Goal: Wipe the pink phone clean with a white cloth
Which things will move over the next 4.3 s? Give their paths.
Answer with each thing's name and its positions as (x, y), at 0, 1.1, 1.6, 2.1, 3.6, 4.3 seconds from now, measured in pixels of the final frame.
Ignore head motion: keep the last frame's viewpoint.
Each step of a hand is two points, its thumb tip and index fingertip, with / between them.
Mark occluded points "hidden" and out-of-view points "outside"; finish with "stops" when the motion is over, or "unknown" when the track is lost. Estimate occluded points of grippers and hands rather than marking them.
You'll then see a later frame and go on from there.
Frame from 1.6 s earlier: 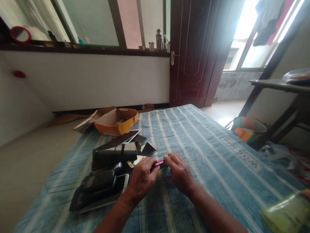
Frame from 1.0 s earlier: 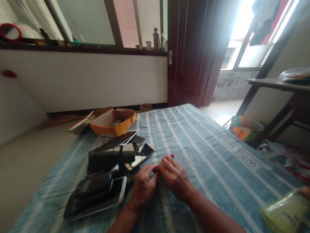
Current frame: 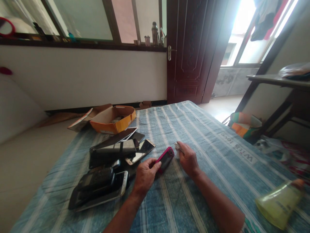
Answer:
pink phone: (165, 160) (169, 156) (166, 160) (166, 160) (167, 159) (171, 160)
small white cloth: (177, 147) (171, 153) (169, 153) (169, 155) (176, 153) (185, 151)
left hand: (160, 162)/(162, 164) (161, 171)/(162, 162) (162, 170)/(163, 162) (163, 170)/(162, 162) stops
right hand: (181, 150)/(175, 143) (164, 168)/(158, 166) (168, 162)/(164, 163) (170, 163)/(166, 162) (180, 155)/(171, 152) (185, 147)/(181, 143)

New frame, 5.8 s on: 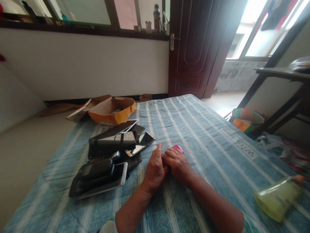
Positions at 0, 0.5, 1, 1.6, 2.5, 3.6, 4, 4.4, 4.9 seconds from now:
pink phone: (172, 153) (173, 153) (169, 155) (169, 156) (171, 154) (168, 158) stops
small white cloth: (176, 147) (169, 152) (176, 148) (176, 154) (165, 158) (173, 154) (176, 152) (177, 152) hidden
left hand: (166, 161)/(162, 144) (166, 163)/(162, 145) (166, 164)/(162, 145) (167, 163)/(164, 145) (163, 169)/(167, 147) (167, 163)/(165, 149) (167, 165)/(164, 150) (167, 165)/(164, 159) (166, 166)/(167, 158)
right hand: (167, 160)/(162, 160) (167, 162)/(161, 163) (168, 158)/(163, 159) (179, 160)/(172, 155) (163, 169)/(158, 163) (177, 157)/(169, 155) (181, 154)/(171, 150) (179, 153)/(173, 150) (172, 159)/(165, 156)

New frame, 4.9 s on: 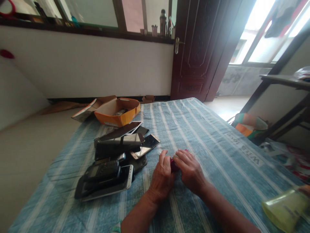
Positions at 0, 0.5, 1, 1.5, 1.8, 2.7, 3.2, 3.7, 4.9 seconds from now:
pink phone: (174, 163) (174, 164) (179, 159) (178, 162) (176, 163) (179, 160) (184, 153) stops
left hand: (172, 169)/(172, 161) (171, 167)/(173, 163) (174, 168)/(171, 163) (172, 167)/(172, 165) (172, 166)/(172, 164) (172, 166)/(174, 161) (183, 160)/(184, 153) (183, 162)/(182, 158) (186, 157)/(184, 150)
right hand: (179, 163)/(172, 159) (180, 163)/(173, 164) (175, 167)/(169, 170) (189, 154)/(182, 154) (178, 163)/(172, 164) (192, 153)/(184, 148) (192, 153)/(184, 148) (189, 153)/(182, 150) (193, 153)/(186, 148)

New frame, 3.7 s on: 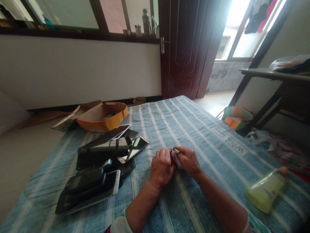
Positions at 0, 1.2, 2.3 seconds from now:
pink phone: (171, 155) (169, 154) (158, 152)
left hand: (172, 162)/(171, 158) (173, 157)/(170, 150) (163, 149)/(155, 142)

